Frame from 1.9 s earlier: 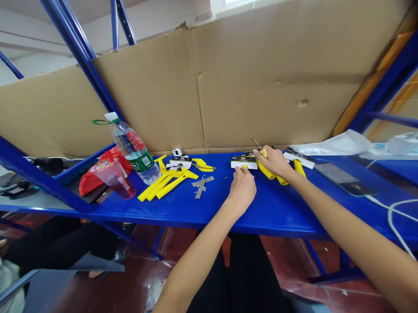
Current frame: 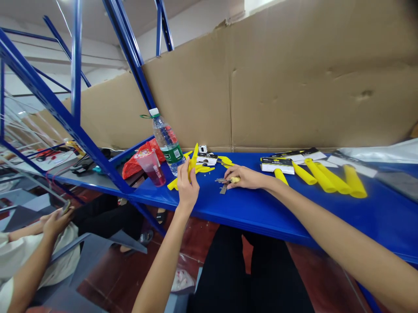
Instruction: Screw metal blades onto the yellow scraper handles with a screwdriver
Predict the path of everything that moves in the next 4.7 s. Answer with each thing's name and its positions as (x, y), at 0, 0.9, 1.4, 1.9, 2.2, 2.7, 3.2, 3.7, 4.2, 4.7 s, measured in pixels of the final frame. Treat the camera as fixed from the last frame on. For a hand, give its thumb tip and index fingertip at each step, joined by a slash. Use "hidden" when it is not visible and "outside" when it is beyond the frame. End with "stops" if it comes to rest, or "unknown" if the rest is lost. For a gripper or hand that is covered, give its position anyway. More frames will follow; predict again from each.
yellow and black screwdriver: (234, 180) (246, 157) (239, 163) (237, 165) (233, 170) (245, 166) (235, 158) (232, 158) (237, 150) (228, 163)
yellow scraper handle: (193, 163) (210, 181) (218, 194) (216, 199) (216, 202) (209, 199) (209, 199) (210, 199) stops
metal blade: (221, 181) (231, 156) (229, 167) (227, 171) (224, 178) (207, 174) (205, 173) (208, 173) (209, 174) (211, 176)
yellow clamp plate: hidden hidden hidden hidden hidden hidden (228, 161) (226, 159) (226, 151) (212, 169)
left hand: (192, 169)/(190, 158) (213, 171)/(211, 168) (225, 184)/(223, 171) (224, 179)/(222, 177) (222, 176)/(222, 178) (203, 173)/(201, 175) (201, 173)/(198, 176) (205, 172)/(205, 175) (207, 173)/(206, 176) (210, 174)/(208, 176)
right hand: (226, 189)/(224, 186) (231, 155)/(234, 159) (224, 166)/(229, 168) (223, 169)/(227, 171) (220, 178)/(228, 178) (235, 169)/(237, 168) (225, 166)/(231, 162) (230, 161)/(230, 160) (221, 145)/(226, 150) (211, 169)/(219, 168)

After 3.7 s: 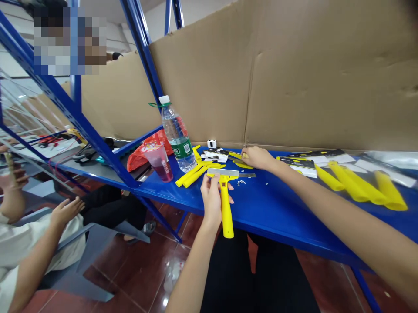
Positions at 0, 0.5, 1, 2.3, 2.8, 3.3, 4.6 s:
yellow and black screwdriver: (245, 156) (260, 149) (248, 162) (249, 164) (249, 164) (247, 166) (283, 158)
yellow scraper handle: (225, 202) (226, 203) (227, 204) (230, 203) (229, 202) (230, 202) (257, 200)
metal blade: (223, 172) (225, 173) (226, 176) (232, 175) (230, 175) hidden (264, 167)
yellow clamp plate: (238, 156) (246, 148) (229, 169) (232, 170) (233, 172) (232, 174) (265, 172)
left hand: (221, 171)/(219, 174) (224, 173)/(220, 175) (226, 174)/(222, 175) (235, 173)/(230, 177) (233, 172)/(232, 174) (237, 175)/(233, 174) (269, 172)/(264, 169)
right hand: (243, 158)/(243, 157) (242, 142)/(245, 147) (229, 168)/(236, 168) (232, 175)/(238, 169) (232, 174)/(238, 169) (232, 174)/(237, 170) (267, 169)/(271, 163)

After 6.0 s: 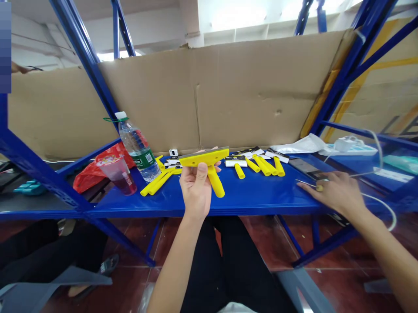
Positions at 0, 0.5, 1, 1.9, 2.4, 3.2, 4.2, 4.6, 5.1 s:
yellow and black screwdriver: (320, 187) hidden hidden (212, 166) (204, 166) (204, 161) (203, 169) (223, 123) (206, 159)
yellow scraper handle: (214, 177) (209, 180) (203, 189) (202, 191) (202, 190) (185, 190) (180, 191) (202, 184) (206, 190)
metal blade: (204, 152) (201, 156) (196, 165) (200, 169) (202, 169) (185, 169) (180, 169) (202, 162) hidden
yellow clamp plate: (204, 158) (201, 162) (196, 168) (200, 172) (202, 172) (185, 172) (180, 173) (202, 165) (206, 171)
left hand: (205, 162)/(200, 149) (201, 165)/(198, 157) (196, 168)/(195, 166) (200, 169)/(201, 172) (202, 169)/(203, 172) (187, 169)/(185, 173) (182, 170)/(180, 173) (204, 163)/(203, 166) (207, 168)/(206, 171)

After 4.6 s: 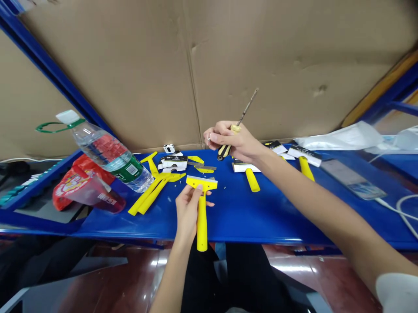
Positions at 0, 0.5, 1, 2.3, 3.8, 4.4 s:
yellow and black screwdriver: (234, 130) (207, 172) (204, 177) (208, 169) (203, 172) (208, 165)
yellow scraper handle: (202, 213) (208, 222) (207, 223) (186, 221) (186, 222) (187, 196)
metal blade: (202, 178) hidden hidden (180, 187) (184, 188) (190, 178)
yellow clamp plate: (202, 183) (207, 190) (206, 191) (180, 192) (186, 193) (191, 183)
left hand: (204, 184)/(203, 181) (209, 189)/(208, 187) (208, 190)/(208, 187) (182, 191)/(181, 189) (188, 192)/(189, 190) (196, 203)/(197, 185)
right hand: (206, 142)/(230, 140) (198, 188)/(200, 188) (197, 190)/(200, 188) (195, 187)/(206, 181) (190, 192)/(206, 176) (195, 185)/(209, 170)

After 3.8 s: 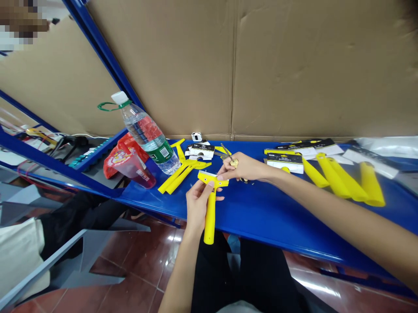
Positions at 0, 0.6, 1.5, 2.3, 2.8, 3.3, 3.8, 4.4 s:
yellow and black screwdriver: (234, 163) (240, 155) (243, 153) (243, 164) (240, 159) (231, 175) (231, 177) (233, 164)
yellow scraper handle: (211, 209) (214, 183) (195, 198) (193, 203) (197, 202) (219, 208) (218, 213) (216, 209)
metal blade: (212, 176) (219, 166) (192, 157) (195, 167) (199, 168) hidden hidden hidden
yellow clamp plate: (213, 181) (219, 172) (192, 163) (195, 173) (199, 173) (219, 179) (222, 183) (225, 180)
left hand: (216, 180)/(215, 178) (223, 192)/(226, 174) (191, 180)/(185, 166) (197, 185)/(188, 179) (202, 184)/(195, 180) (228, 186)/(220, 184) (230, 189)/(222, 186) (227, 188)/(218, 185)
right hand: (218, 180)/(236, 167) (224, 174)/(241, 161) (234, 162)/(239, 163) (237, 178)/(237, 175) (226, 167)/(231, 168) (226, 176)/(223, 178) (226, 178)/(224, 180) (217, 177)/(228, 173)

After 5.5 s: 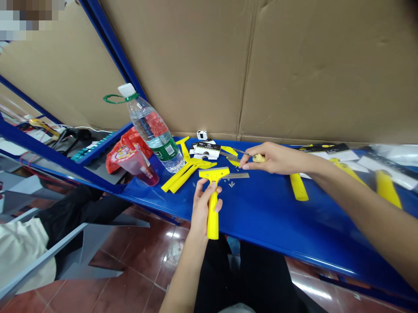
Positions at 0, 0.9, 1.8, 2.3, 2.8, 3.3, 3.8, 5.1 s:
yellow and black screwdriver: (259, 158) (242, 166) (286, 128) (311, 131) (298, 156) (281, 165) (276, 164) (283, 167)
yellow scraper handle: (213, 204) (217, 207) (249, 211) (250, 214) (252, 214) stops
yellow clamp plate: (214, 174) (220, 177) (257, 178) (260, 182) (263, 183) (263, 185) (262, 184) (257, 183)
left hand: (217, 182)/(208, 180) (227, 185)/(217, 181) (258, 188)/(248, 182) (262, 192)/(252, 184) (265, 193)/(254, 186) (267, 195)/(253, 187) (266, 194)/(252, 187) (262, 193)/(246, 186)
right hand: (244, 171)/(244, 174) (226, 179)/(233, 176) (283, 142)/(281, 125) (319, 128)/(354, 77) (303, 160)/(346, 110) (281, 170)/(303, 124) (278, 171)/(292, 130) (275, 176)/(278, 143)

